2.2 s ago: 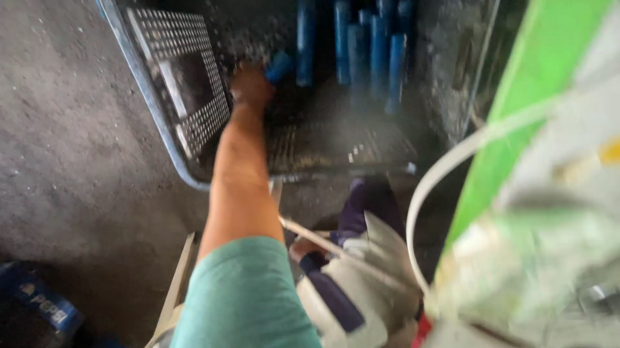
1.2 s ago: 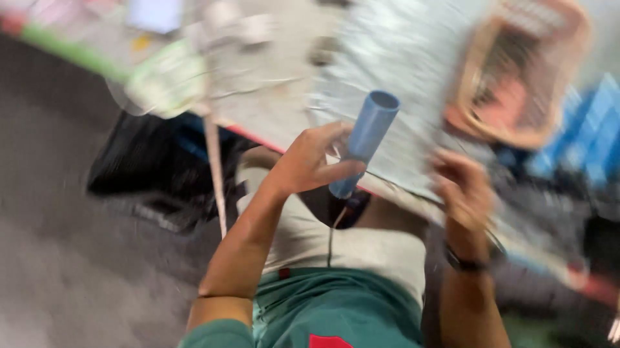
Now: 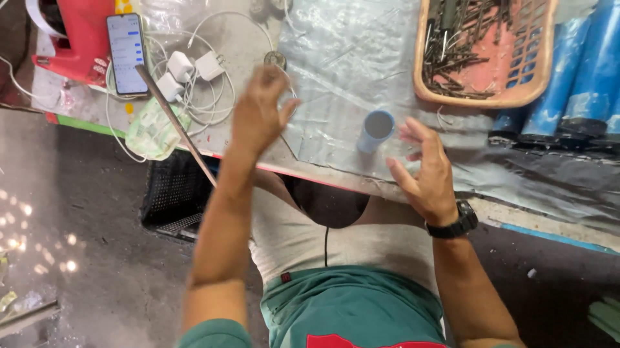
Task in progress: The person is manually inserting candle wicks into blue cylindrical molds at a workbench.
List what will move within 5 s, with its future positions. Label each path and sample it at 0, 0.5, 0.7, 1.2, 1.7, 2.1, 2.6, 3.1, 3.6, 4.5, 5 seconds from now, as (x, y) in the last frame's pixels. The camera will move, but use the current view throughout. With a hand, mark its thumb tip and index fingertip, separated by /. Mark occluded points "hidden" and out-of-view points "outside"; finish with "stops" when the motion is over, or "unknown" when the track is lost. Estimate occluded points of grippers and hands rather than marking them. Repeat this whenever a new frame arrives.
black round mold base with wick: (275, 61) (277, 60) (277, 61) (331, 77) (390, 144) (383, 154) (445, 49) (508, 8) (436, 86) (366, 92) (352, 109)
left hand: (295, 99)/(286, 81) (268, 64)/(270, 52) (270, 67)/(269, 56) (315, 83)/(312, 76) (377, 190)/(383, 206) (385, 212)/(390, 143) (437, 151)/(417, 83) unknown
right hand: (390, 158)/(409, 119) (437, 179)/(456, 149) (440, 180)/(454, 153) (388, 144)/(401, 121) (389, 161)/(390, 152) (378, 169)/(385, 159) (381, 147)/(383, 143) (410, 109)/(430, 102) (415, 117)/(418, 116) (372, 147)/(381, 138) (382, 144)/(384, 128)

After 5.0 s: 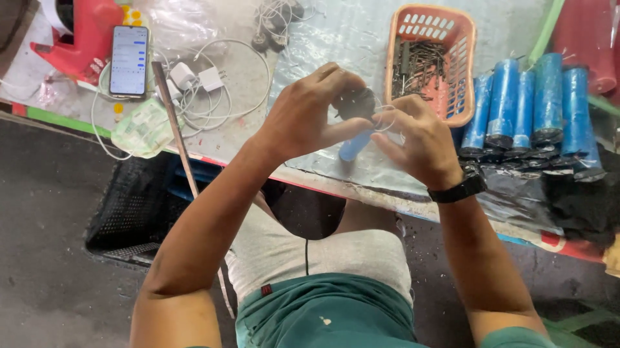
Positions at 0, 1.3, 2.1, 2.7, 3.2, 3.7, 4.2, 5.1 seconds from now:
black round mold base with wick: (355, 102) (378, 65) (370, 94) (356, 113) (371, 116) (365, 110) (358, 115) (371, 121)
left hand: (368, 123)/(361, 94) (389, 79)/(381, 71) (386, 110)/(373, 94) (356, 131)/(360, 101) (367, 133)/(374, 100) (368, 125)/(363, 95) (363, 131)/(363, 100) (368, 137)/(378, 109)
right hand: (374, 134)/(376, 120) (374, 104)/(371, 104) (375, 122)/(376, 117) (369, 137)/(371, 116) (368, 136)/(387, 101) (373, 136)/(381, 125) (369, 135)/(374, 125) (375, 135)/(383, 103)

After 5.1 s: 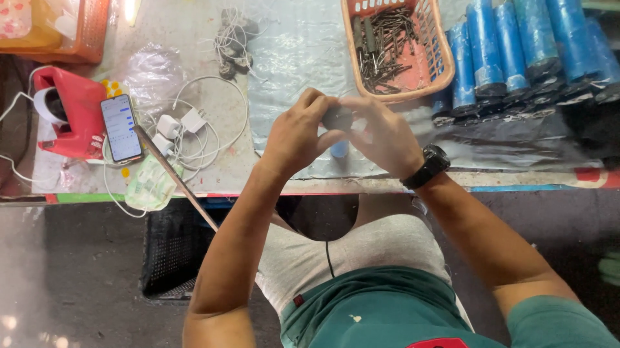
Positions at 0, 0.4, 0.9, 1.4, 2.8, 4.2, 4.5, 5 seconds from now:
blue cylindrical candle mold: (339, 146) (336, 147) (418, 87) (417, 97) hidden (421, 136) stops
black round mold base with wick: (337, 118) (336, 118) (443, 60) (443, 61) hidden (424, 99) stops
left hand: (340, 134)/(340, 105) (342, 131)/(339, 103) (312, 138)/(302, 115) (403, 173)/(374, 128) (404, 128)/(391, 130) (394, 41)/(394, 44) (392, 46)/(383, 49) (394, 43)/(390, 42)
right hand: (347, 129)/(340, 98) (337, 128)/(333, 108) (446, 73)/(428, 64) (442, 83)/(421, 63) (405, 138)/(407, 130) (458, 131)/(456, 134) stops

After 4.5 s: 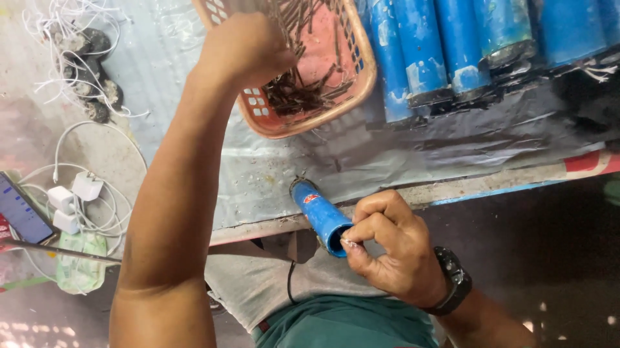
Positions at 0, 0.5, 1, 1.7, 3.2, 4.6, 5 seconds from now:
blue cylindrical candle mold: (322, 215) (316, 219) (287, 239) (258, 298) hidden hidden hidden
black round mold base with wick: (301, 187) (295, 190) (262, 229) hidden hidden hidden hidden
left hand: (278, 47)/(271, 50) (292, 21)/(288, 20) (246, 137)/(248, 131) (226, 306)/(225, 322) (263, 275)/(270, 280) (262, 270)/(268, 278) (269, 264)/(273, 271)
right hand: (351, 238)/(350, 239) (347, 243)/(347, 245) (316, 247)/(315, 242) (258, 296)/(264, 290) (268, 301)/(283, 280) (278, 292)/(294, 272) (277, 291)/(293, 273)

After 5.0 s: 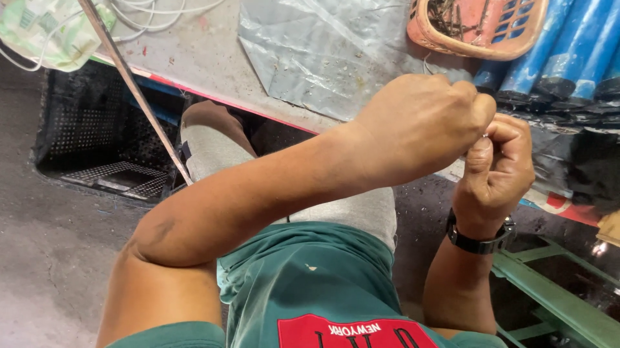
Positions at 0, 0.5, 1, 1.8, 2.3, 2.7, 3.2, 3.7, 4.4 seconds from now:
left hand: (459, 117)/(458, 126) (467, 122)/(461, 129) (468, 121)/(463, 128) (470, 120)/(466, 125) (465, 117)/(462, 122) (464, 118)/(463, 123) (457, 115)/(450, 123) (461, 122)/(455, 126) (473, 118)/(462, 122)
right hand: (485, 134)/(475, 135) (483, 137)/(475, 137) (483, 140)/(476, 139) (480, 139)/(476, 138) (481, 138)/(474, 132) (479, 132)/(474, 133) (476, 129)/(474, 133) (483, 138)/(485, 139) (485, 133)/(490, 137)

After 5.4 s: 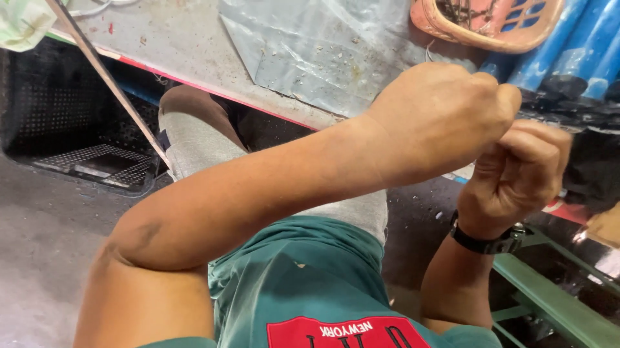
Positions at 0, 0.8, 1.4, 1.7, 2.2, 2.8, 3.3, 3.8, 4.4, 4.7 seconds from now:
blue cylindrical candle mold: hidden hidden (464, 123) (468, 123) (464, 110) (494, 99) (471, 108) (471, 99) (469, 79) (456, 72)
black round mold base with wick: hidden hidden hidden hidden hidden hidden hidden (453, 77) (445, 54) (429, 48)
thin metal nail: hidden hidden hidden hidden hidden hidden (450, 112) (445, 113) (456, 108) (467, 84)
left hand: (484, 113)/(482, 119) (482, 126)/(471, 135) (461, 113)/(438, 141) (450, 126)/(438, 137) (456, 124)/(438, 139) (488, 105)/(450, 135) (440, 115)/(420, 138) (426, 118)/(410, 139) (435, 106)/(411, 130) (449, 89)/(439, 115)
right hand: (498, 136)/(498, 141) (506, 125)/(507, 129) (500, 108)/(498, 118) (495, 114)/(492, 120) (501, 99)/(498, 104) (481, 125)/(538, 50) (437, 120)/(461, 81) (445, 113)/(461, 76) (447, 99)/(461, 63) (435, 92)/(446, 58)

